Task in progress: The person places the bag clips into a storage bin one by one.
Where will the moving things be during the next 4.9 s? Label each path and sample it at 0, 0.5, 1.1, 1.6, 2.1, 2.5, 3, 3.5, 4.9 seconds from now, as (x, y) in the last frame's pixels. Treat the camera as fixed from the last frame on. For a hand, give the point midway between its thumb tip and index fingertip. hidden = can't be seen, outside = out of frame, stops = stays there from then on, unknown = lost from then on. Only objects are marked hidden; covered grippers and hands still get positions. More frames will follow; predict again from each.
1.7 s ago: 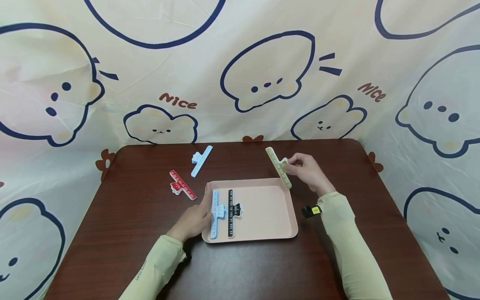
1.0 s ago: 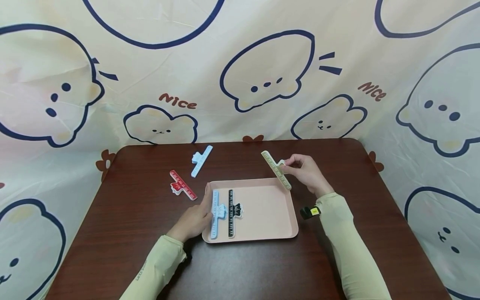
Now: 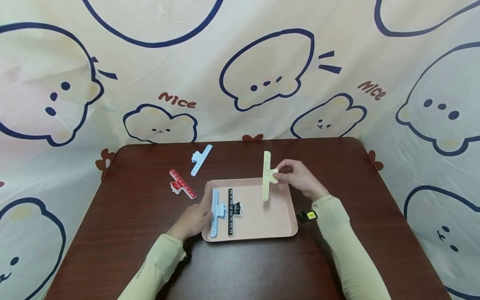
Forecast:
pale yellow-green bag clip: (268, 176) (260, 185) (256, 199) (255, 205) (254, 208) (253, 212) (251, 213) (249, 212) (246, 212)
right hand: (270, 174) (259, 182) (255, 195) (252, 200) (253, 202) (251, 205) (249, 205) (245, 204) (248, 192)

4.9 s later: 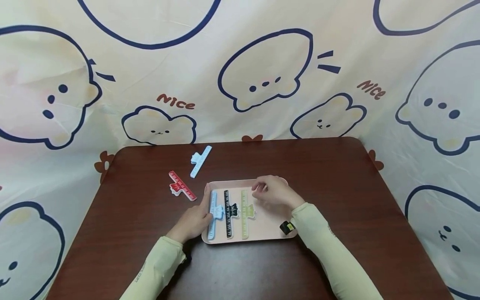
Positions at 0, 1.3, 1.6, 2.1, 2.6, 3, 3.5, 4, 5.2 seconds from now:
red bag clip: (181, 187) (181, 187) (181, 187) (181, 187) (181, 187) (181, 187) (181, 181) (190, 175) (212, 186)
left hand: (207, 199) (207, 198) (205, 196) (167, 182) (171, 190) (173, 189) (173, 183) (182, 178) (202, 189)
right hand: (248, 193) (279, 182) stops

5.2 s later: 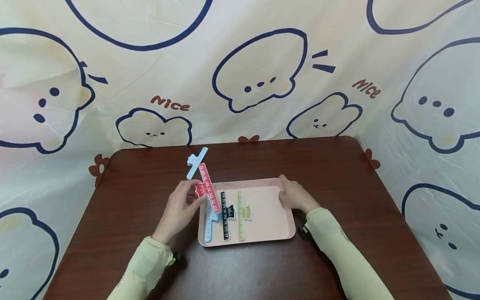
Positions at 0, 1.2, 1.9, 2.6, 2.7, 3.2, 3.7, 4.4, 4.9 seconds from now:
red bag clip: (208, 188) (231, 209) (243, 213) (258, 199) (260, 200) (266, 201) (274, 204) (280, 209) (281, 208)
left hand: (198, 191) (222, 210) (234, 214) (250, 201) (251, 201) (255, 205) (263, 207) (270, 211) (271, 211)

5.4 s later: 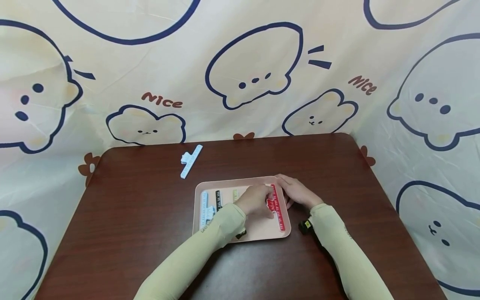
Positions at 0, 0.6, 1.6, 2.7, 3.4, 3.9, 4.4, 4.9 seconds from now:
light blue bag clip: (191, 161) (191, 161) (191, 161) (193, 164) (201, 164) (213, 159) (222, 168) (226, 177)
left hand: (266, 210) (267, 210) (226, 160) (186, 161) (197, 159) (209, 157) (214, 165) (218, 175)

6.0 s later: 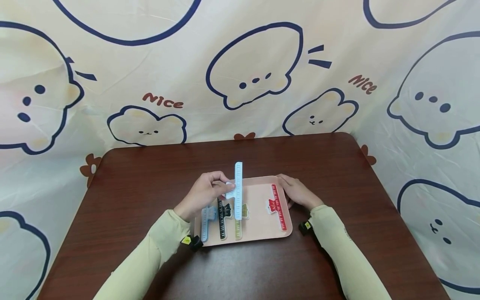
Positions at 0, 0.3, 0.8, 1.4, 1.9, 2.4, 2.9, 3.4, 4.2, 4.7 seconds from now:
light blue bag clip: (237, 191) (239, 190) (241, 192) (243, 193) (247, 194) (251, 198) (255, 197) (257, 200) (260, 205) (263, 209)
left hand: (228, 187) (230, 186) (231, 189) (233, 191) (237, 192) (242, 193) (245, 195) (247, 198) (252, 201) (254, 204)

